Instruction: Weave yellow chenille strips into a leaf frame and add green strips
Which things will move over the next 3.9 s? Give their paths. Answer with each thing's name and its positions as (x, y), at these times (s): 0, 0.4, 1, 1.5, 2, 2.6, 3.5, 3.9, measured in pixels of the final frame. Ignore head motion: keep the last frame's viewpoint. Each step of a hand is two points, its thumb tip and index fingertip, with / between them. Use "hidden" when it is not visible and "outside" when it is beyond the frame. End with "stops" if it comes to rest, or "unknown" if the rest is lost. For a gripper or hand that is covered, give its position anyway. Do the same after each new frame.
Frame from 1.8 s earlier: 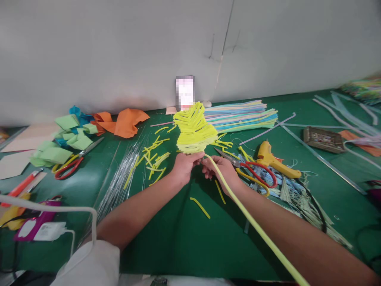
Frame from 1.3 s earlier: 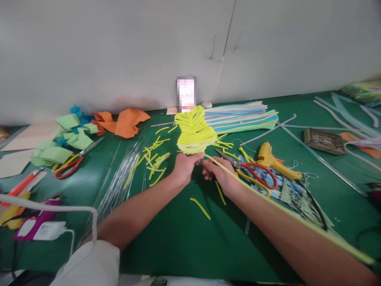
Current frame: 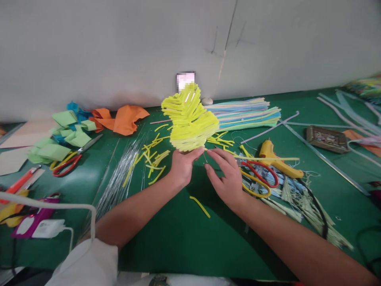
woven yellow chenille leaf on wire frame: (190, 119) (184, 120) (184, 122) (164, 117) (168, 110) (196, 122) (197, 123) (185, 119)
long pale yellow-green chenille strip: (249, 158) (237, 163) (221, 162) (205, 168) (204, 170) (220, 153) (214, 156) (201, 166)
left hand: (206, 149)/(199, 147) (202, 145)/(196, 144) (201, 144)/(193, 151) (191, 137)/(182, 144) (194, 140)/(185, 132) (206, 149)/(199, 150) (209, 150)/(201, 152) (206, 146)/(197, 149)
right hand: (208, 165)/(205, 151) (203, 168)/(203, 151) (203, 171)/(193, 156) (196, 178)/(189, 156) (197, 179)/(188, 163) (222, 155)/(220, 156) (209, 159)/(207, 161) (199, 174)/(194, 175)

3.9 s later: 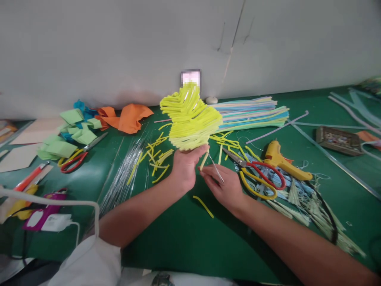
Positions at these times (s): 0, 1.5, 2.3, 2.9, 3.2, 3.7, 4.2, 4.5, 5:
woven yellow chenille leaf on wire frame: (190, 118) (201, 117) (180, 115) (174, 105) (187, 106) (206, 111) (200, 111) (176, 108) (176, 89)
long pale yellow-green chenille strip: (205, 165) (225, 154) (204, 167) (201, 174) (208, 167) (230, 151) (219, 157) (204, 162) (198, 173)
left hand: (211, 145)/(201, 148) (213, 150)/(206, 145) (204, 142)/(197, 148) (201, 141)/(196, 136) (201, 141)/(198, 138) (215, 149)/(211, 145) (218, 150)/(209, 150) (206, 142)/(195, 145) (206, 144)/(201, 136)
right hand: (203, 174)/(198, 174) (229, 155)/(227, 157) (205, 176)/(193, 169) (199, 181)/(187, 171) (209, 176)/(199, 173) (240, 149)/(233, 149) (221, 156)/(215, 159) (203, 171)/(196, 173) (197, 184)/(192, 186)

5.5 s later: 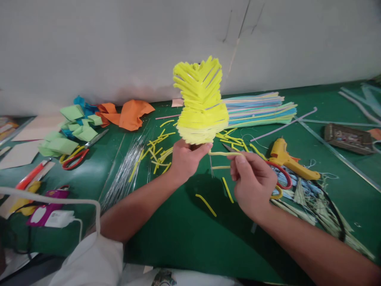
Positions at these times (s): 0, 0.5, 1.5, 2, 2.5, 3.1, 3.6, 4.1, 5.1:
woven yellow chenille leaf on wire frame: (201, 102) (202, 98) (198, 106) (203, 108) (203, 106) (206, 101) (188, 115) (180, 126) (182, 113)
long pale yellow-green chenille strip: (229, 155) (214, 161) (213, 155) (218, 146) (210, 180) (209, 178) (228, 176) (225, 181) (231, 160)
left hand: (214, 144)/(212, 138) (215, 146)/(210, 150) (214, 146)/(211, 138) (217, 149)/(215, 146) (220, 151)/(215, 154) (220, 148)/(217, 148) (217, 142)/(207, 142) (217, 141)/(213, 142) (211, 139)/(208, 139)
right hand: (239, 156)/(229, 159) (217, 157)/(212, 166) (212, 159)/(215, 158) (218, 152)/(215, 155) (218, 151)/(213, 158) (217, 153)/(215, 159) (231, 151)/(223, 152) (215, 157)/(214, 157) (226, 152)/(222, 157)

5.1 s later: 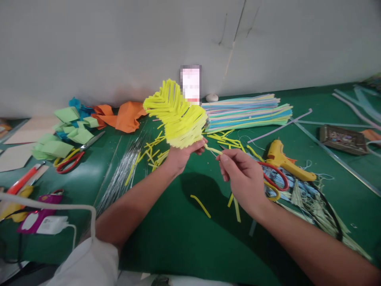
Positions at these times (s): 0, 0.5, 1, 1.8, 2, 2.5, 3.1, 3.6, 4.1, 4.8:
woven yellow chenille leaf on wire frame: (178, 115) (179, 120) (158, 119) (175, 122) (162, 126) (178, 114) (160, 123) (175, 105) (177, 119) (180, 98)
long pale yellow-green chenille strip: (227, 163) (230, 165) (205, 164) (224, 160) (208, 160) (225, 152) (207, 160) (222, 153) (220, 159) (214, 156)
right hand: (222, 155)/(219, 160) (221, 148)/(220, 154) (203, 167)/(202, 173) (217, 153)/(217, 159) (207, 163)/(204, 169) (226, 152)/(224, 155) (206, 163)/(202, 168) (223, 155)/(220, 157) (216, 155)/(215, 161) (217, 158)/(212, 160)

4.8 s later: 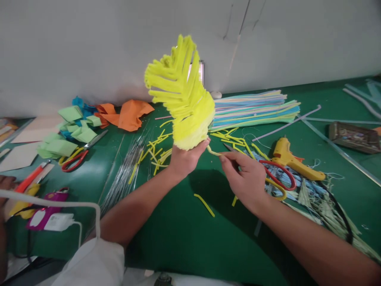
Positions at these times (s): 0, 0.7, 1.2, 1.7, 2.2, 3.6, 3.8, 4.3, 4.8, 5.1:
woven yellow chenille leaf on wire frame: (184, 95) (163, 119) (185, 100) (172, 118) (190, 91) (167, 112) (167, 110) (183, 115) (186, 119) (188, 118)
long pale yellow-green chenille strip: (219, 155) (213, 157) (224, 152) (214, 156) (221, 155) (210, 160) (195, 168) (202, 171) (202, 174) (203, 176)
left hand: (213, 144)/(211, 142) (200, 133)/(199, 134) (210, 140)/(207, 139) (209, 134)/(205, 134) (211, 140)/(209, 139) (213, 142)/(211, 143) (196, 130)/(196, 131) (209, 139)/(207, 139) (220, 152)/(217, 154) (221, 155)/(217, 156)
right hand: (222, 157)/(217, 158) (211, 162)/(204, 162) (226, 155)/(221, 155) (211, 161)/(205, 165) (222, 157)/(216, 160) (208, 169)/(204, 177) (219, 166)/(219, 178) (213, 157)/(210, 162) (216, 156)/(212, 162) (216, 158)/(218, 168)

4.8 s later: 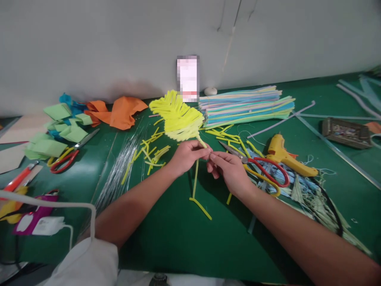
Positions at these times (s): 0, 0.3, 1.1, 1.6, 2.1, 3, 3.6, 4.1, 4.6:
woven yellow chenille leaf on wire frame: (178, 117) (181, 115) (182, 117) (183, 120) (184, 124) (187, 127) (185, 125) (185, 118) (186, 119)
long pale yellow-green chenille strip: (196, 173) (196, 175) (200, 174) (199, 177) (201, 179) (201, 181) (199, 179) (203, 172) (207, 171)
right hand: (209, 154)/(206, 161) (210, 156)/(212, 166) (213, 157)/(214, 167) (211, 157)/(216, 169) (214, 157)/(220, 171) stops

